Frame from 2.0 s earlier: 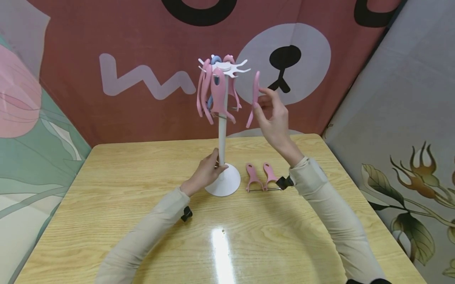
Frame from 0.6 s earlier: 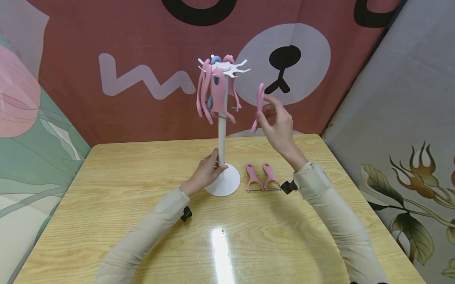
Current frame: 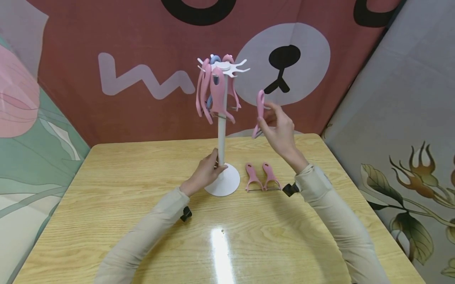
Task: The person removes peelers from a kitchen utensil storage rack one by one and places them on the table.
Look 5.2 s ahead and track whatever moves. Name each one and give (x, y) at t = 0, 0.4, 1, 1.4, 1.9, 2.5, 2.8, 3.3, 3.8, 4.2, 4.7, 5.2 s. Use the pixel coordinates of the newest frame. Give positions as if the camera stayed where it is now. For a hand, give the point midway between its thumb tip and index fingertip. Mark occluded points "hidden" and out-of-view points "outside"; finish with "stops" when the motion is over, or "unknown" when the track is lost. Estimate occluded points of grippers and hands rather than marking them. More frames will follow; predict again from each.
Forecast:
pink peeler: (260, 114) (262, 117) (266, 121) (268, 124) (270, 127) (271, 131) (274, 133) (278, 137) (280, 142) (280, 147) (283, 154) (286, 159)
right hand: (263, 110) (266, 113) (269, 117) (272, 120) (273, 122) (275, 126) (277, 128) (282, 132) (283, 136) (284, 142) (286, 149) (288, 153)

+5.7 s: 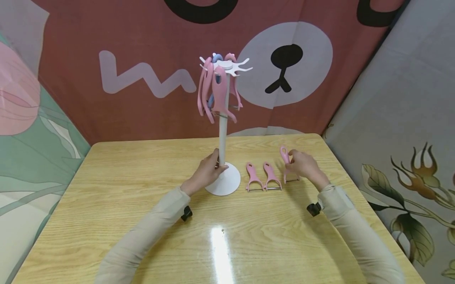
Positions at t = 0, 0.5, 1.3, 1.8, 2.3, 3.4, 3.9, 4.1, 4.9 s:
pink peeler: (288, 164) (287, 169) (287, 173) stops
right hand: (290, 159) (289, 163) (288, 170) (288, 174) (287, 174) (288, 171) (287, 170) stops

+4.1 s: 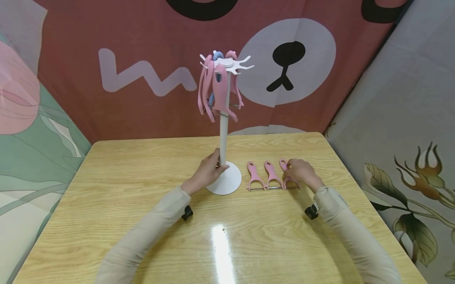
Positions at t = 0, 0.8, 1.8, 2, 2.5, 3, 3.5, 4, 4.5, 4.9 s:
right hand: (288, 168) (287, 167) (284, 163) (284, 163) (284, 163) (284, 163) (283, 163) (281, 162) (277, 159) (273, 153)

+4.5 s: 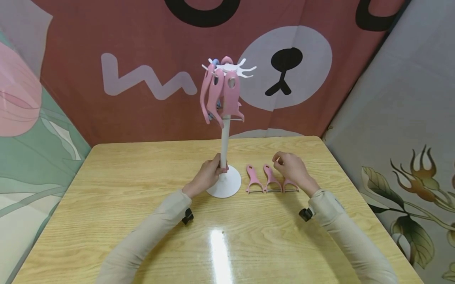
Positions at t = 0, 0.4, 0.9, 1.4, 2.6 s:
right hand: (276, 162) (272, 156) (266, 147) (260, 135) (256, 116)

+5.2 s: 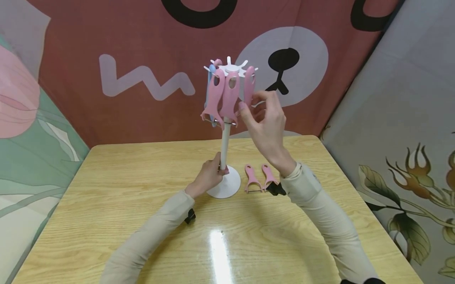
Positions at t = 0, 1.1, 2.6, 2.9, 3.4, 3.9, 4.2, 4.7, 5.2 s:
pink peeler: (248, 92) (252, 96) (260, 106) (261, 109) (261, 119) (260, 125) (262, 128) (266, 137) (273, 144)
right hand: (248, 100) (251, 103) (259, 110) (260, 113) (262, 122) (262, 128) (263, 131) (268, 140) (275, 146)

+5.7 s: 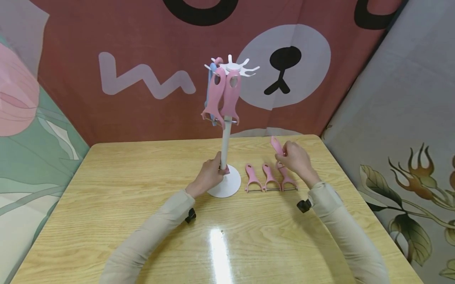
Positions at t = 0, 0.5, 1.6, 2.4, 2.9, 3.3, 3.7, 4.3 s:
pink peeler: (282, 153) (288, 160) (300, 170) (303, 173) stops
right hand: (282, 155) (288, 163) (300, 172) (304, 175) (305, 178) (305, 177) (304, 177) (303, 172)

